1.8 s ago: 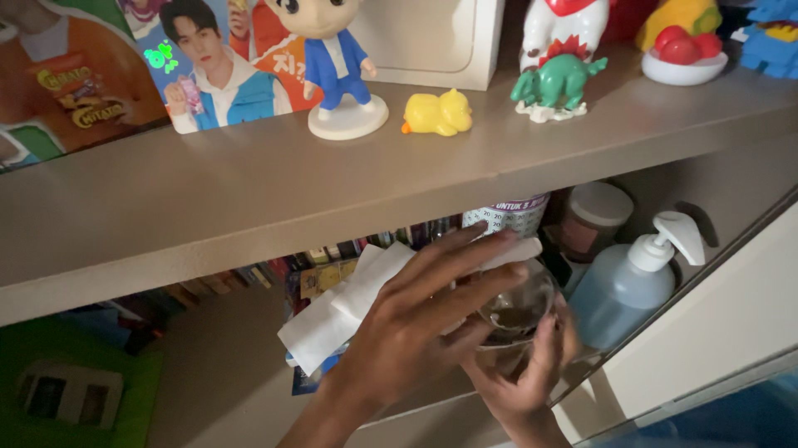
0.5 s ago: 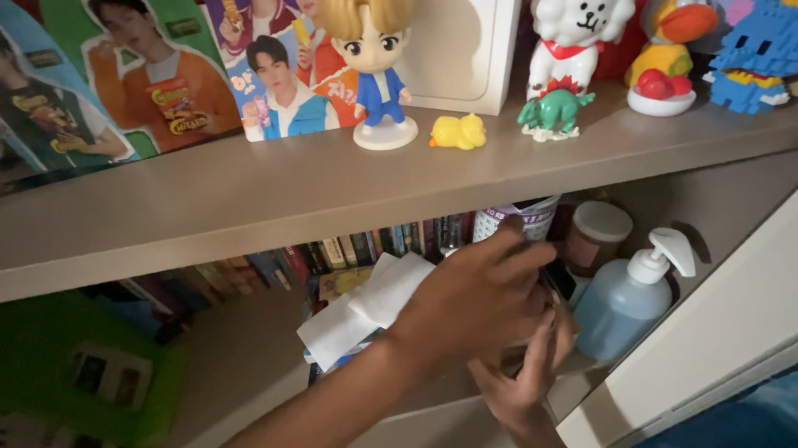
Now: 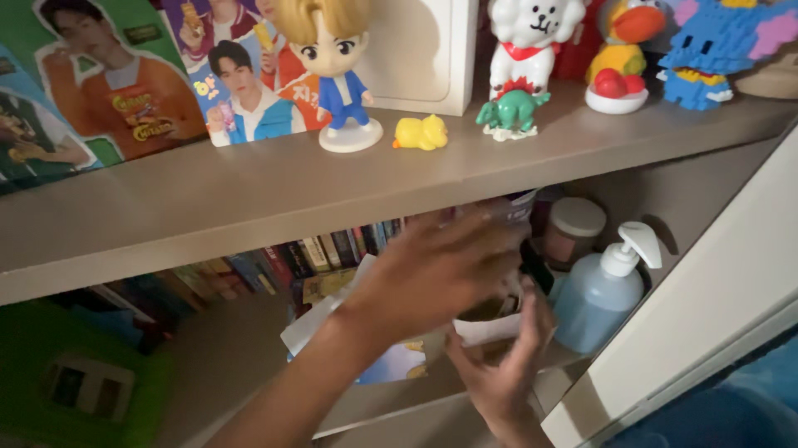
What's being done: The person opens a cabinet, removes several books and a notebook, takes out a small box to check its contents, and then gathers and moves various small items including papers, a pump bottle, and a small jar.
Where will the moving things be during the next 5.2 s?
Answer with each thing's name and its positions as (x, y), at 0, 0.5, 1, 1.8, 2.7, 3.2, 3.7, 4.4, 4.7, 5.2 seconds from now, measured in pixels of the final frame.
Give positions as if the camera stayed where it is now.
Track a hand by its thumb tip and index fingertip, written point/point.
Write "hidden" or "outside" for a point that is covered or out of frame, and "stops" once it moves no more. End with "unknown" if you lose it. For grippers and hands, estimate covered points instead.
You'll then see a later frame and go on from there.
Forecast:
small white box: (489, 316) (501, 304) (495, 295) (148, 333) (143, 367) stops
brown cardboard box: hidden hidden hidden (442, 292) (470, 312) (478, 313) (463, 341) (460, 320) (458, 333) (452, 343)
left hand: (476, 292)/(485, 276) (475, 316)/(489, 267) (476, 315)/(494, 288) (190, 328)/(153, 307) (501, 359)/(427, 289) (499, 376)/(423, 293) (469, 426)/(445, 347) (461, 403)/(423, 317) (472, 402)/(408, 295) (435, 378)/(381, 311)
right hand: (447, 330)/(530, 295) (453, 320)/(530, 286) (454, 318)/(513, 283) (418, 325)/(453, 277) (466, 338)/(465, 283) (494, 269)/(484, 248) (537, 281)/(520, 238) (449, 343)/(457, 321) (486, 328)/(498, 318) (470, 384)/(488, 311)

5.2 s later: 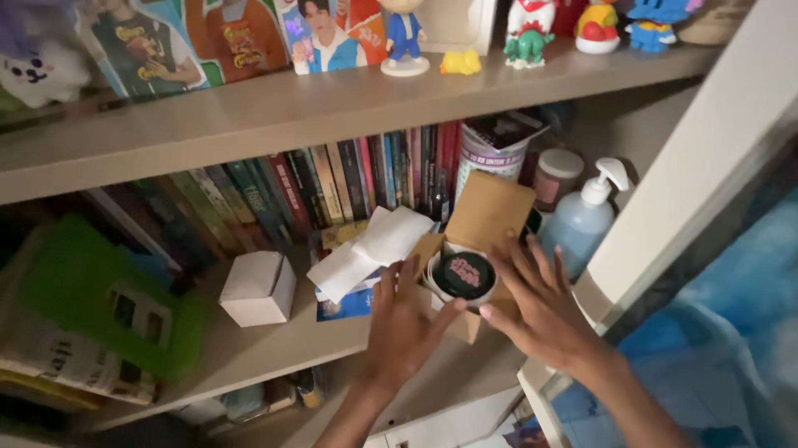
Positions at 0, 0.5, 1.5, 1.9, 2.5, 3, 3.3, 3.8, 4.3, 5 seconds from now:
brown cardboard box: (469, 276) (456, 274) (444, 279) (444, 279) (444, 279) (444, 279) (444, 279) (434, 279) (446, 274) (446, 267)
white tissue paper: (372, 251) (385, 244) (434, 231) (438, 253) (411, 236) (414, 237) (426, 229) (419, 232) (427, 229) (422, 240)
left hand: (458, 303)/(408, 257) (388, 256)/(354, 239) (427, 231)/(432, 218) (427, 250)/(441, 221) (395, 252)/(402, 225) (400, 253)/(397, 235) (422, 239)/(419, 230) (408, 244)/(406, 234) (417, 268)/(418, 243) (414, 251)/(417, 251)
right hand: (486, 307)/(495, 248) (476, 303)/(482, 251) (455, 236)/(446, 226) (465, 237)/(448, 222) (433, 274)/(440, 262) (433, 274)/(436, 263) (438, 257)/(442, 237) (437, 286)/(412, 279) (451, 259)/(435, 256) (494, 244)/(493, 218)

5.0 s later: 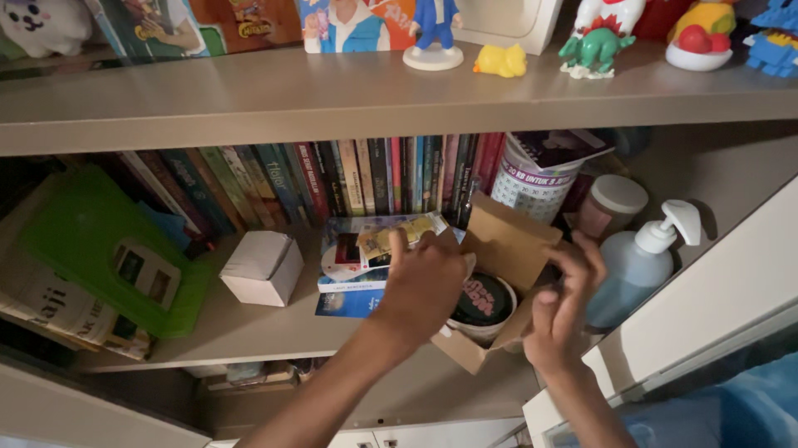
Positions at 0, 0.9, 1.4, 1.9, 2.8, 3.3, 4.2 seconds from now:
small white box: (262, 268) (262, 268) (262, 268) (262, 268) (285, 252) (276, 297) (216, 314)
brown cardboard box: (489, 299) (472, 311) (471, 313) (483, 299) (377, 317) (358, 337) (291, 360)
left hand: (454, 269)/(457, 269) (444, 307)/(447, 296) (438, 313)/(450, 293) (457, 357)/(458, 299) (308, 270)/(262, 232) (280, 338)/(254, 267) (283, 364)/(166, 302)
right hand: (549, 283)/(553, 251) (473, 339)/(479, 281) (474, 348)/(469, 308) (463, 345)/(471, 309) (381, 374)/(395, 293) (366, 374)/(383, 272) (307, 349)/(288, 258)

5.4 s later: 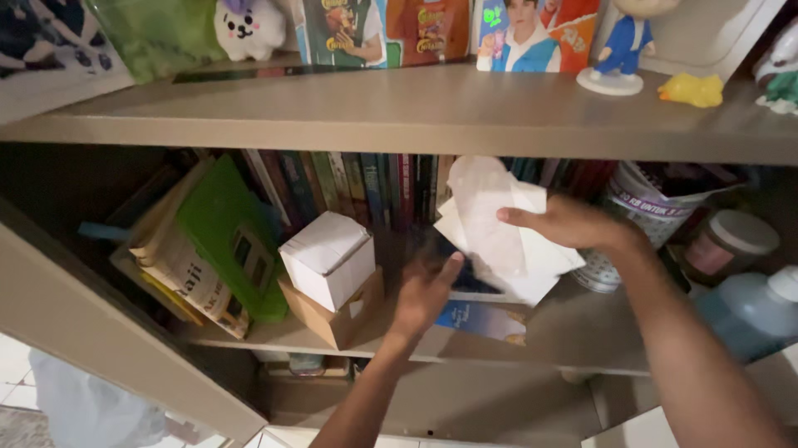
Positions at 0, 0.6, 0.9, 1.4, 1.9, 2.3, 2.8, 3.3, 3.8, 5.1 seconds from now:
stack of paper bookmarks: (503, 230) (496, 247) (532, 248) (537, 254) (506, 267) (540, 279) (549, 283) (567, 300) outside outside
blue bookmark: (481, 320) (481, 320) (500, 318) (464, 300) (481, 270) hidden hidden hidden hidden hidden
blue-covered book: (464, 276) (464, 276) (464, 276) (464, 276) (464, 276) (461, 252) (461, 268) (465, 346) outside outside
left hand: (458, 258)/(442, 249) (472, 244)/(455, 215) (463, 311)/(457, 296) (426, 315)/(424, 315) (462, 253)/(452, 252) (449, 250)/(437, 261) (444, 262)/(429, 271) (453, 308)/(396, 259) outside outside
right hand: (509, 221)/(544, 239) (484, 252)/(476, 249) (527, 241)/(516, 236) (528, 253)/(518, 244) (501, 258)/(489, 254) (523, 271)/(515, 270) (532, 272)/(531, 273) (551, 293)/(558, 264) outside/(331, 431) outside

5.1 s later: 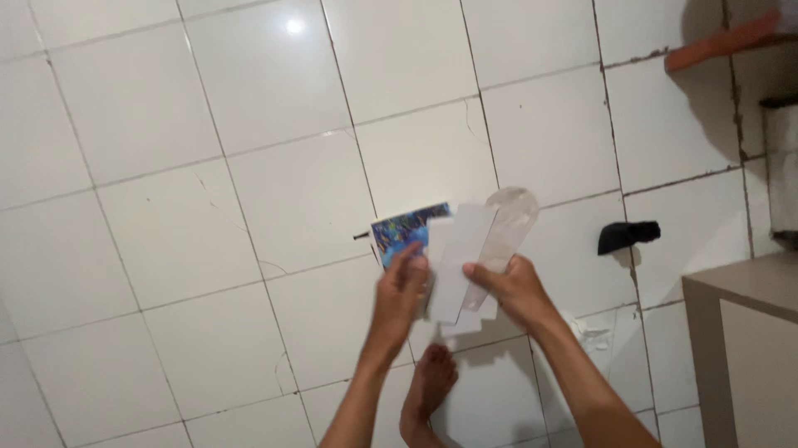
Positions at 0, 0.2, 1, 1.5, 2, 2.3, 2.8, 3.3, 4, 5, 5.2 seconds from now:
stack of paper bookmarks: (474, 259) (443, 247) outside outside outside outside outside outside hidden hidden hidden
left hand: (416, 260)/(412, 245) (433, 254)/(435, 241) (288, 41)/(294, 57) outside outside outside outside unknown
right hand: (469, 267)/(468, 257) (446, 251)/(451, 242) (300, 53)/(337, 50) outside outside outside outside unknown

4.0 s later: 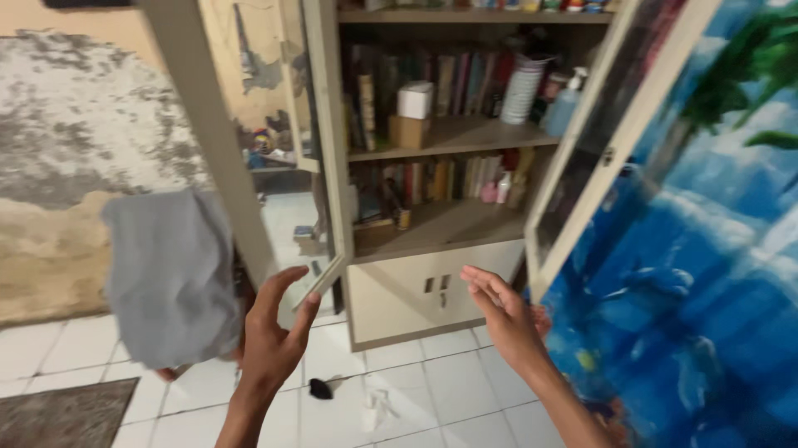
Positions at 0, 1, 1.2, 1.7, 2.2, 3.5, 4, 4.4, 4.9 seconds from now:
blue pump bottle: (564, 107) (564, 107) (564, 107) (564, 107) (582, 118) (540, 130) (525, 119) (524, 110) (524, 110)
small pink jar with white lid: hidden (567, 97) (567, 97) (567, 97) (567, 97) (567, 97) (567, 97) (557, 110) (541, 114)
left hand: (314, 294)/(303, 271) (461, 134)/(445, 115) (501, 110)/(493, 92) (545, 94)/(541, 80) (588, 101)/(583, 99) (558, 118)/(548, 114) (540, 115)/(522, 111) (536, 115)/(525, 103) (550, 114)/(539, 106)
right hand: (475, 287)/(467, 270) (514, 162)/(511, 156) (525, 135)/(524, 127) (561, 133)/(561, 124) (557, 147)/(557, 140) (533, 149)/(549, 128) (559, 115)/(584, 99) (564, 114)/(562, 109) (549, 132)/(544, 122)

